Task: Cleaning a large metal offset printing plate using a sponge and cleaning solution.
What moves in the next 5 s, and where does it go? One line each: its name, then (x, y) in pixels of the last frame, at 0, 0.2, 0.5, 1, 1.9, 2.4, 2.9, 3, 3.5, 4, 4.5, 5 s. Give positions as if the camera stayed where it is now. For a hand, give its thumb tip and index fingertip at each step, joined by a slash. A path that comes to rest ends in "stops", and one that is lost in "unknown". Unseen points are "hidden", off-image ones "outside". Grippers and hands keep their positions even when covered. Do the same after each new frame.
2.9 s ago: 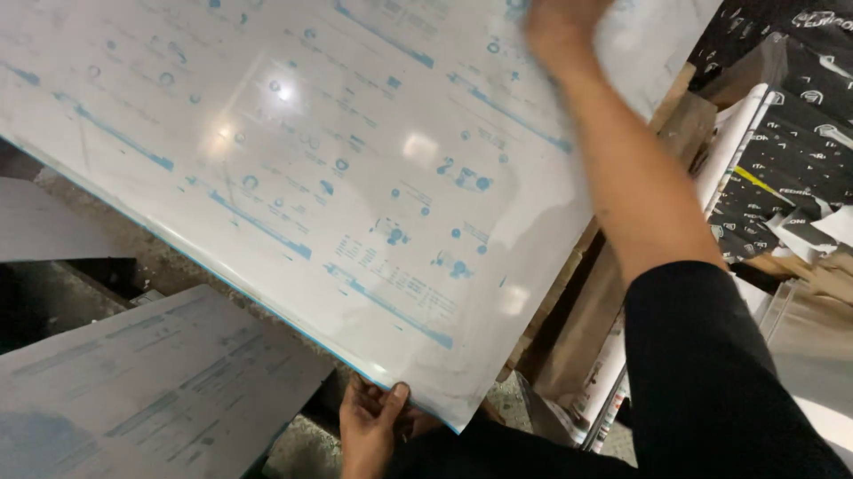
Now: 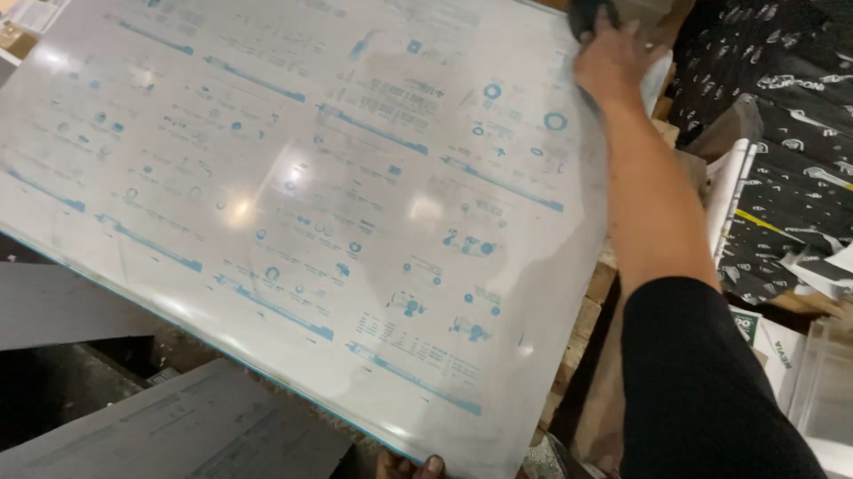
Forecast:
large metal printing plate with blue diagrams: hidden (346, 187) (344, 186) (352, 204) (353, 203) (347, 203) (353, 192) (362, 186) (328, 191) (344, 212) (374, 209) (371, 211)
black sponge: (590, 16) (647, 82) (611, 123) (495, 315) (428, 143) (282, 315) (266, 207) (263, 187) (380, 181) (490, 175) (337, 382) (435, 114)
right hand: (584, 39)/(599, 6) (622, 107)/(650, 79) (610, 141)/(632, 111) (519, 352)/(499, 309) (464, 156)/(429, 141) (311, 287)/(268, 297) (350, 75)/(351, 68) (297, 202)/(263, 188) (553, 60)/(552, 26) (528, 197)/(512, 194) (387, 380)/(333, 389) (470, 156)/(452, 126)

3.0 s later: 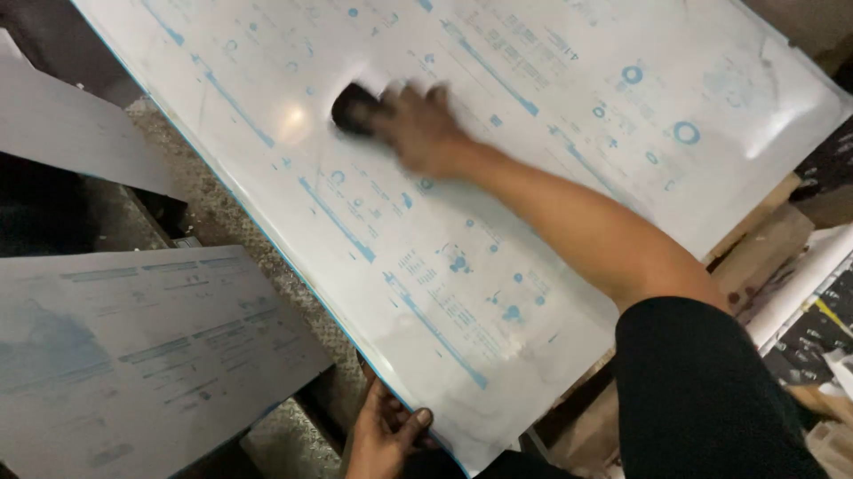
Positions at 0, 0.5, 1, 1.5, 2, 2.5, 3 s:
large metal printing plate with blue diagrams: (453, 146) (417, 139) (424, 167) (456, 176) (452, 176) (449, 143) (455, 101)
black sponge: (359, 110) (482, 149) (599, 185) (367, 341) (573, 97) (633, 146) (632, 220)
left hand: (425, 414)/(404, 371) (425, 406)/(403, 365) (414, 409)/(396, 372) (410, 413)/(396, 372) (411, 415)/(395, 369) (433, 405)/(419, 373) (357, 369)/(358, 349)
right hand: (388, 139)/(357, 111) (723, 83)/(741, 45) (632, 225)/(616, 214) (417, 359)/(361, 347) (590, 157)/(587, 117) (620, 179)/(642, 138) (622, 260)/(639, 213)

